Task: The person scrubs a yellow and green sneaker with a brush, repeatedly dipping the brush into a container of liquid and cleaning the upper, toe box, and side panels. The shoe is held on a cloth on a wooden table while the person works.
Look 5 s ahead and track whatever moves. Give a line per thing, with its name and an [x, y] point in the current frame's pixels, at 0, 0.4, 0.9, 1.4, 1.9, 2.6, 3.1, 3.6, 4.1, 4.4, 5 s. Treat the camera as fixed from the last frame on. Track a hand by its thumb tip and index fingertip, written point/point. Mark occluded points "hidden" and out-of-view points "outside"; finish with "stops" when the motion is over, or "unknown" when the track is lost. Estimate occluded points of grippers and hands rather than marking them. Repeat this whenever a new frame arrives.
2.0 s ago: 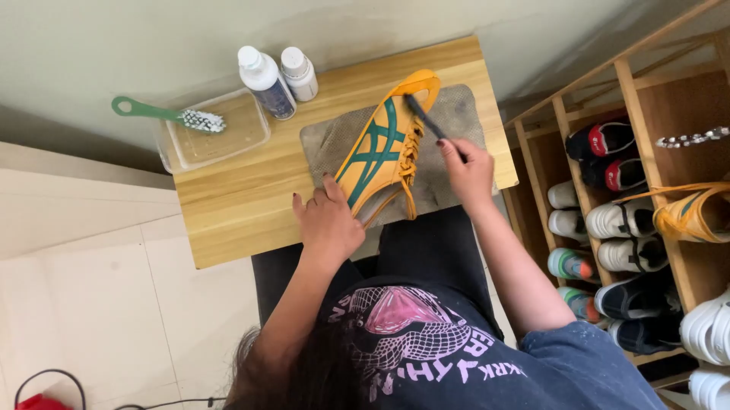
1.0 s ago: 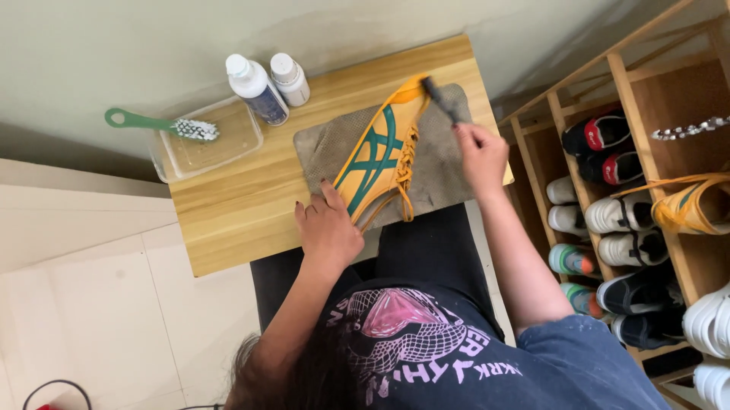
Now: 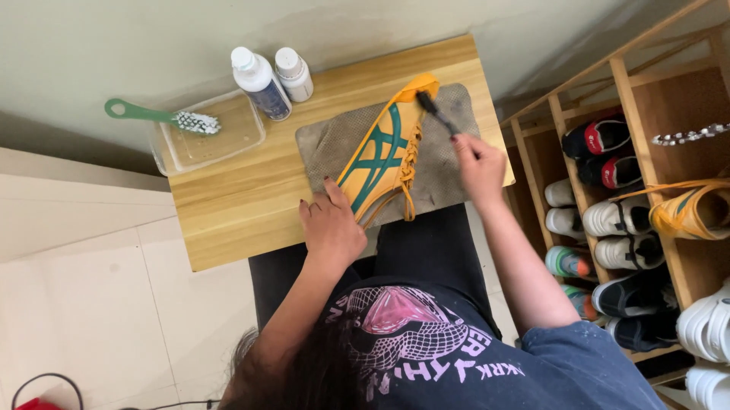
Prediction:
yellow sneaker with green stripes: [386, 149] [385, 150] [386, 151] [387, 154] [392, 156] [390, 163] [390, 163] [389, 164] [369, 150] [365, 149] [377, 156]
black cleaning brush: [440, 118] [440, 124] [430, 129] [432, 125] [423, 147] [436, 138] [424, 152] [410, 174] [411, 151] [387, 164] [440, 114]
left hand: [355, 225]/[327, 180] [357, 228]/[328, 180] [357, 227]/[328, 180] [357, 225]/[329, 180] [355, 221]/[336, 182] [359, 226]/[339, 184] [364, 231]/[342, 185] [366, 233]/[341, 183] [350, 225]/[324, 180] [342, 224]/[321, 179] [337, 227]/[323, 179]
right hand: [453, 138]/[452, 137] [454, 144]/[453, 141] [444, 149]/[442, 150] [447, 145]/[448, 142] [445, 159]/[450, 156] [456, 157]/[466, 152] [448, 168]/[456, 167] [428, 189]/[433, 184] [430, 168]/[432, 167] [407, 177]/[411, 169] [455, 134]/[453, 131]

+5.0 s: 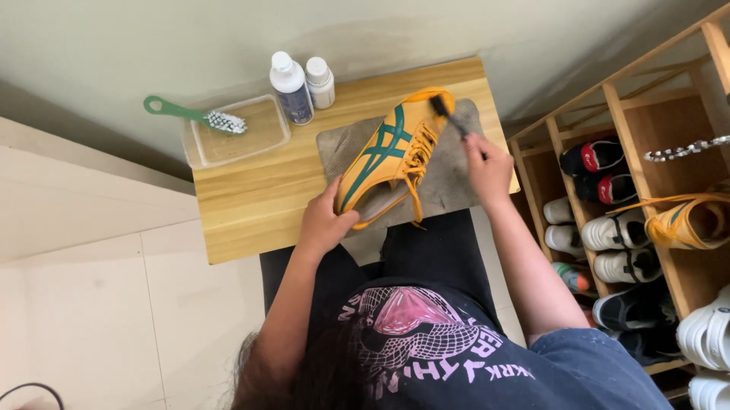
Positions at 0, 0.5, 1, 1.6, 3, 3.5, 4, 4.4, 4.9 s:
black cleaning brush: [453, 121] [458, 120] [461, 121] [472, 131] [484, 128] [477, 129] [482, 130] [468, 129] [459, 127]
left hand: [355, 219]/[342, 177] [356, 216]/[343, 174] [357, 215]/[344, 172] [367, 233]/[352, 183] [368, 234]/[353, 182] [368, 233]/[353, 182] [367, 232]/[352, 181] [356, 224]/[349, 184] [333, 211]/[337, 186]
right hand: [466, 139]/[464, 137] [469, 140]/[469, 135] [470, 149]/[469, 136] [477, 159]/[476, 145] [493, 153]/[486, 145] [486, 153]/[482, 145] [490, 156]/[481, 152] [478, 155]/[475, 145] [469, 156]/[463, 153]

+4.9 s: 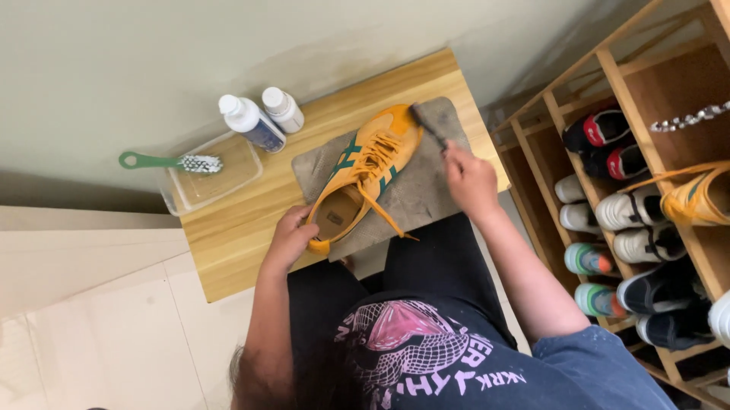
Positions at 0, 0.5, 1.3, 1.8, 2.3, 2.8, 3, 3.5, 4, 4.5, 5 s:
yellow sneaker with green stripes: [365, 173] [364, 172] [370, 162] [370, 160] [369, 159] [368, 160] [366, 162] [365, 171] [367, 174] stops
black cleaning brush: [432, 130] [426, 133] [424, 160] [422, 159] [419, 161] [413, 148] [421, 133] [426, 132] [440, 127] [448, 130] [453, 135]
left hand: [317, 233]/[320, 205] [317, 225]/[319, 201] [361, 209]/[355, 221] [362, 211]/[355, 222] [362, 211]/[353, 223] [361, 211]/[353, 224] [361, 212]/[352, 223] [368, 222]/[368, 238] [370, 227]/[372, 241] stops
right hand: [446, 159]/[441, 156] [444, 161]/[439, 156] [441, 184]/[436, 172] [441, 185]/[436, 173] [437, 187]/[432, 176] [434, 172]/[429, 169] [436, 161]/[432, 157] [442, 161]/[437, 150] [449, 153]/[449, 140] [459, 156]/[455, 142] [469, 163]/[465, 149]

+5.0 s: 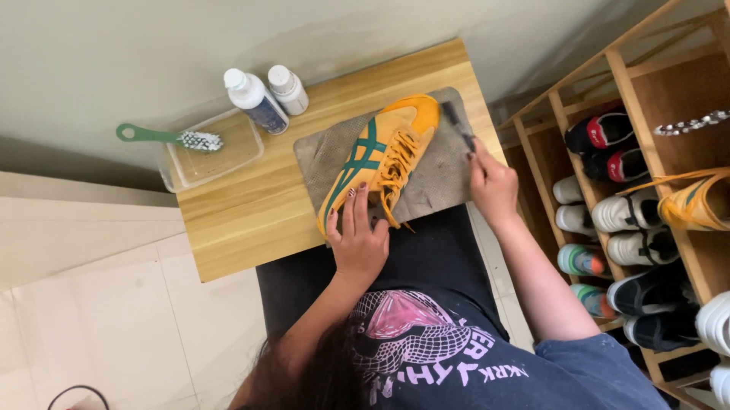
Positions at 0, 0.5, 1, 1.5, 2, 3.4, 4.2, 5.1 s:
yellow sneaker with green stripes: [378, 163] [379, 163] [377, 160] [376, 162] [365, 168] [360, 162] [348, 167] [356, 164]
black cleaning brush: [461, 129] [452, 136] [453, 138] [458, 130] [371, 109] [227, 160] [206, 160] [219, 151]
left hand: [375, 217]/[377, 227] [376, 214]/[377, 226] [373, 213]/[377, 226] [375, 216]/[377, 229] [372, 214]/[375, 221] [370, 207]/[371, 214] [362, 212]/[358, 194] [368, 209]/[369, 211]
right hand: [475, 158]/[472, 143] [462, 161]/[463, 160] [463, 161]/[463, 163] [466, 155]/[465, 158] [404, 141]/[391, 123] [248, 160]/[240, 155] [233, 159]/[220, 152] [252, 140]/[239, 142]

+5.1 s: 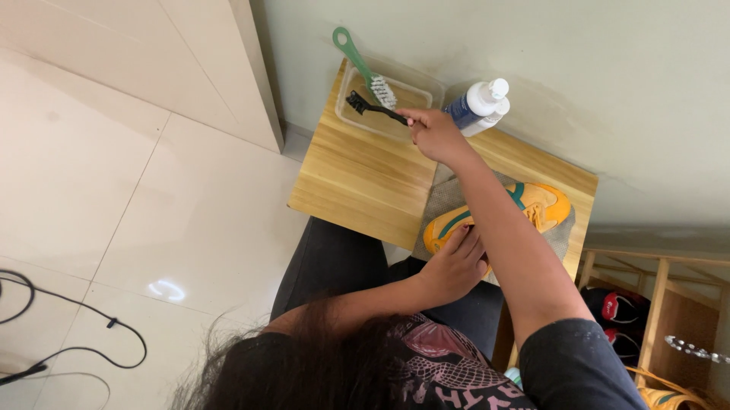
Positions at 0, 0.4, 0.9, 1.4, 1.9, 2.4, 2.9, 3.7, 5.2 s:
yellow sneaker with green stripes: [502, 214] [506, 214] [518, 209] stops
black cleaning brush: [378, 109] [389, 129] [420, 128] [559, 238] [555, 235] [562, 228] [557, 233] [568, 231] [572, 244]
left hand: [485, 254]/[477, 255] [483, 255]/[485, 253] [483, 255]/[498, 233] [490, 252]/[479, 253] [482, 254]/[472, 254] stops
right hand: [414, 125]/[399, 116] [420, 150]/[405, 133] [446, 169]/[435, 140] [560, 271]/[562, 257] [559, 270]/[557, 256] [567, 260]/[563, 250] [561, 267]/[558, 255] [571, 263]/[570, 252] [575, 274]/[574, 264]

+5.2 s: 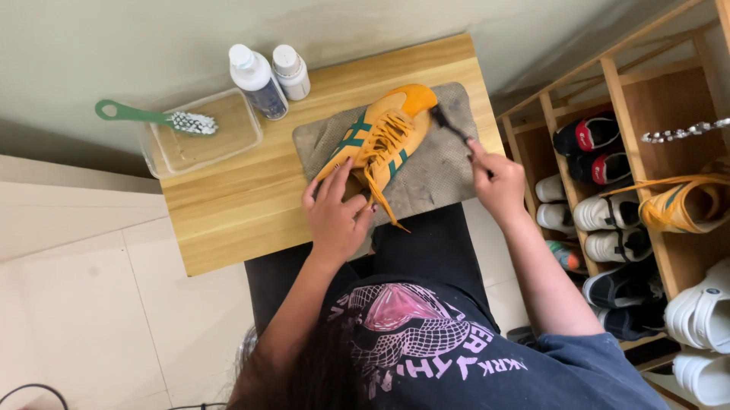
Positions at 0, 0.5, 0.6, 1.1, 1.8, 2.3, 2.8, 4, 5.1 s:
black cleaning brush: [454, 130] [453, 129] [442, 135] [439, 142] [454, 133] [460, 137] [470, 139] [473, 122] [473, 118]
left hand: [373, 205]/[362, 213] [346, 191]/[333, 201] [350, 193]/[333, 203] [343, 189]/[329, 198] [343, 187]/[331, 196] [343, 188]/[333, 191] [347, 190]/[334, 204] [342, 189]/[328, 198] [358, 202]/[340, 208]
right hand: [475, 157]/[467, 148] [476, 157]/[466, 151] [464, 161]/[458, 169] [463, 166]/[453, 169] [471, 163]/[467, 153] [479, 164]/[476, 150] [488, 166]/[486, 152] [488, 150]/[488, 134] [484, 150]/[487, 133]

